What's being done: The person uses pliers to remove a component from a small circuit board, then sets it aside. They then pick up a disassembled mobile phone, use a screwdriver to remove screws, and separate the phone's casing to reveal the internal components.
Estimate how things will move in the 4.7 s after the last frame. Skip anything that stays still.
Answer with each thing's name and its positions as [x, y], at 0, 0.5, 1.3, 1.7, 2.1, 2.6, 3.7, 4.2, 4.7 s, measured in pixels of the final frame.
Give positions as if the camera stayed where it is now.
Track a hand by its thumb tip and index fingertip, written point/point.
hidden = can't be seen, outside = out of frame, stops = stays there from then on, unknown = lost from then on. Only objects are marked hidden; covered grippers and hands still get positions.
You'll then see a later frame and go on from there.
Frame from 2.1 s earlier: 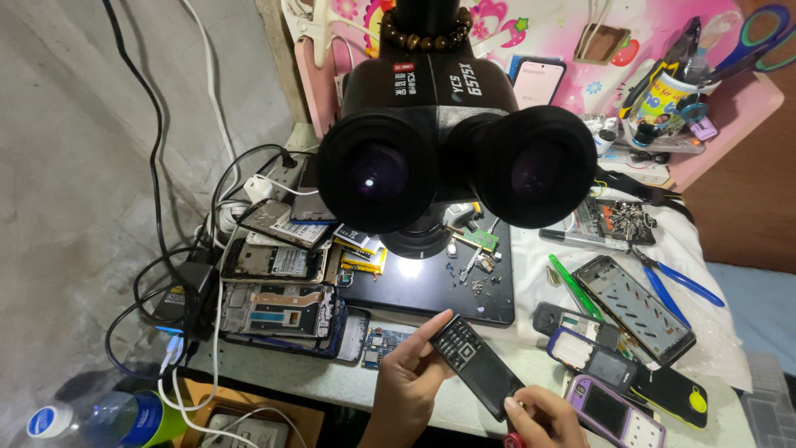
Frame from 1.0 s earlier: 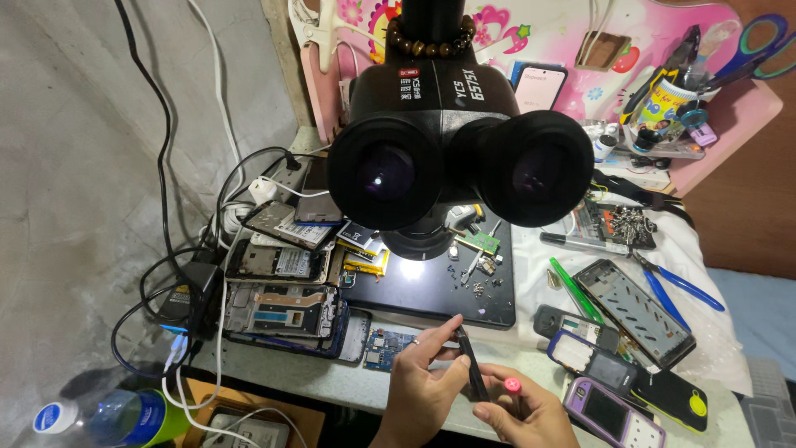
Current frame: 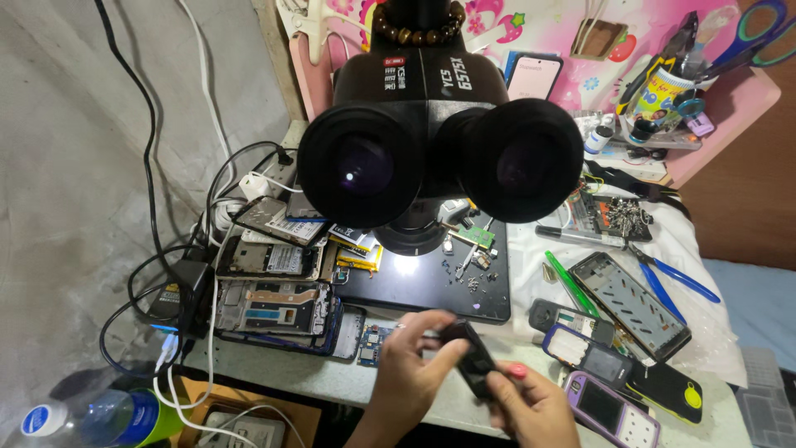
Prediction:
black keypad mobile phone: [474, 360] [467, 385] [471, 380] [472, 380] [471, 379] [470, 363] stops
silver precision screwdriver with red cap: [519, 378] [547, 325] [531, 337] [526, 334] [534, 339] [544, 345] [533, 357] [516, 355] [515, 355]
left hand: [462, 344]/[456, 321] [470, 359]/[474, 339] [468, 410]/[483, 375] [467, 411]/[482, 376] [469, 409]/[481, 374] [474, 389]/[484, 361] [475, 391]/[465, 335] stops
right hand: [492, 381]/[488, 367] [530, 338]/[516, 323] [528, 349]/[531, 305] [513, 347]/[513, 311] [497, 354]/[503, 340] [533, 360]/[531, 333] [514, 367]/[534, 350] [529, 359]/[552, 352] [520, 370]/[514, 349]

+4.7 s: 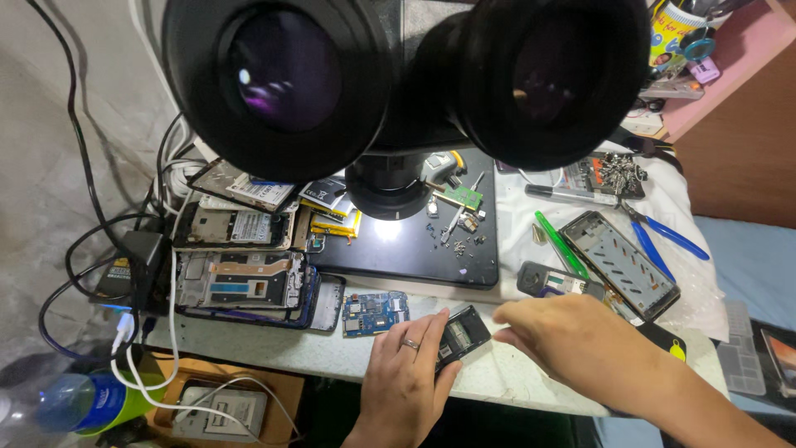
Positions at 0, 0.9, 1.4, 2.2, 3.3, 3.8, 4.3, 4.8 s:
silver precision screwdriver with red cap: [498, 328] [497, 330] [511, 324] hidden hidden hidden [470, 316] [486, 310]
left hand: [456, 369]/[443, 311] [455, 369]/[442, 311] [456, 368]/[442, 310] [457, 367]/[443, 311] [439, 379]/[421, 318] [436, 379]/[414, 316] [426, 379]/[408, 318] [425, 377]/[407, 316]
right hand: [502, 344]/[496, 323] [507, 340]/[497, 329] [529, 337]/[521, 324] [479, 362]/[492, 347] [469, 333]/[474, 320] [458, 329]/[465, 306] [477, 327]/[456, 305] [478, 328]/[464, 316]

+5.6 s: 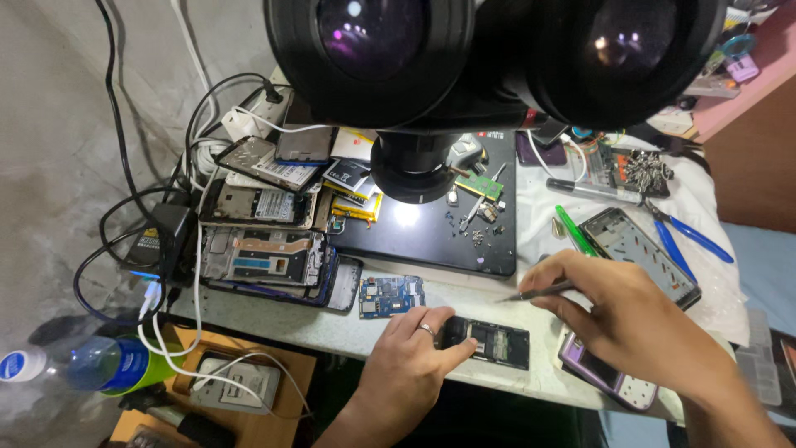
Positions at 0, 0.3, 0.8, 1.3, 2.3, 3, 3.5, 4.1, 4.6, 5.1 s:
black keypad mobile phone: [485, 342] [480, 343] [479, 352] [474, 353] [455, 339] stops
silver precision screwdriver with red cap: [540, 292] [521, 306] [506, 300] [469, 301] [509, 311] [487, 303] [481, 296] [479, 301] stops
left hand: [446, 358]/[471, 341] [442, 348]/[464, 333] [493, 396]/[465, 346] [490, 409]/[463, 343] [453, 373]/[465, 335] stops
right hand: [538, 305]/[530, 285] [512, 317]/[519, 301] [500, 314]/[507, 294] [473, 309]/[469, 296] [494, 325]/[498, 296] [488, 313]/[496, 300] [469, 311]/[476, 290] [480, 305]/[487, 298] [481, 295]/[519, 293] [486, 306]/[490, 308]

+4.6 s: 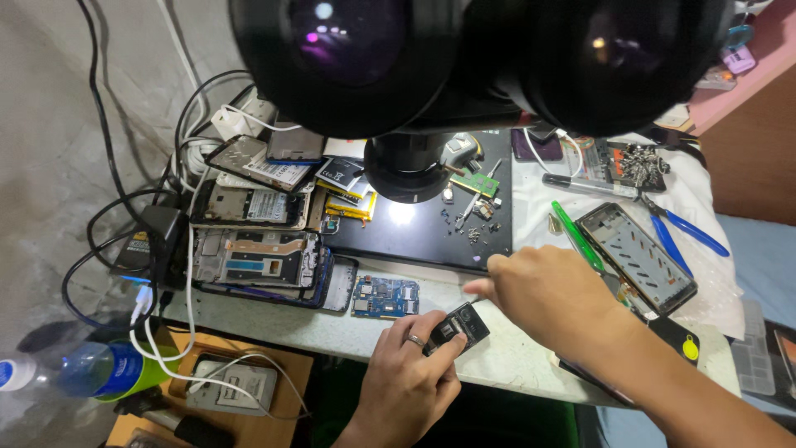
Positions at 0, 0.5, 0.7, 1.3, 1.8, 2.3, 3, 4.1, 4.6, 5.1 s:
black keypad mobile phone: [450, 339] [451, 339] [451, 339] [453, 338] [454, 339] [453, 337] [461, 334] [476, 334] stops
silver precision screwdriver with red cap: [478, 297] [476, 301] [475, 303] hidden hidden [508, 282] [536, 251] [528, 268] stops
left hand: [448, 369]/[461, 338] [448, 369]/[462, 339] [449, 370]/[462, 340] [452, 368]/[464, 339] [453, 370]/[465, 338] [451, 369]/[464, 340] [465, 346]/[449, 281] [473, 324]/[461, 281] stops
right hand: [479, 293]/[516, 290] [484, 304]/[488, 306] [473, 301]/[476, 289] [478, 298]/[479, 291] [475, 308]/[488, 289] [515, 294]/[504, 272] [528, 293]/[531, 257] [496, 383]/[480, 325] [495, 380]/[478, 324] [500, 383]/[485, 325]

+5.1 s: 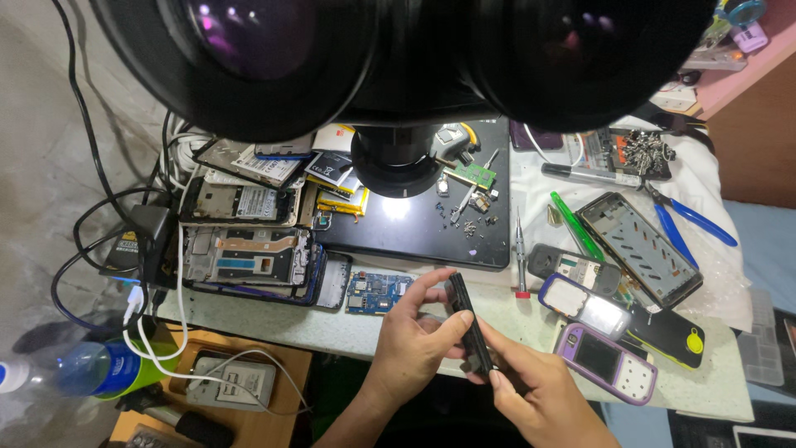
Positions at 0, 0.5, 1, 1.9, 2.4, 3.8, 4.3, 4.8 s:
left hand: [466, 316]/[454, 273] [463, 312]/[447, 271] [458, 334]/[445, 279] [470, 367]/[467, 301] [464, 360]/[458, 295] [452, 376]/[453, 343] [462, 383]/[460, 345] [462, 384]/[462, 347]
right hand: [495, 379]/[480, 320] [495, 373]/[483, 322] [490, 384]/[479, 330] [476, 383]/[478, 328] [475, 384]/[481, 336] [477, 368]/[481, 297] [469, 379]/[473, 297] [473, 377]/[477, 295]

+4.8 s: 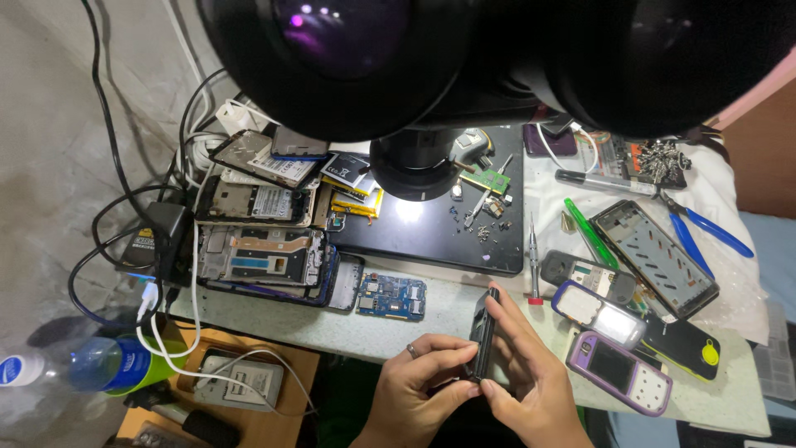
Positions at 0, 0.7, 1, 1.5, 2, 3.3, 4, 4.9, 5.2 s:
black keypad mobile phone: [481, 336] [477, 335] [480, 336] [474, 324] [472, 325] [472, 322] [479, 309] [468, 308] [473, 320]
left hand: [474, 389]/[474, 352] [476, 388]/[472, 338] [480, 377]/[465, 301] [491, 368]/[450, 264] [495, 365]/[451, 268] [472, 339]/[473, 282] [471, 317]/[481, 283] [454, 324]/[461, 278] [451, 318]/[460, 292]
right hand: [486, 383]/[491, 301] [491, 385]/[492, 321] [491, 389]/[490, 339] [496, 381]/[487, 338] [500, 378]/[486, 343] [478, 351]/[481, 300] [482, 337]/[488, 285] [470, 335]/[476, 292] [463, 349]/[469, 290]

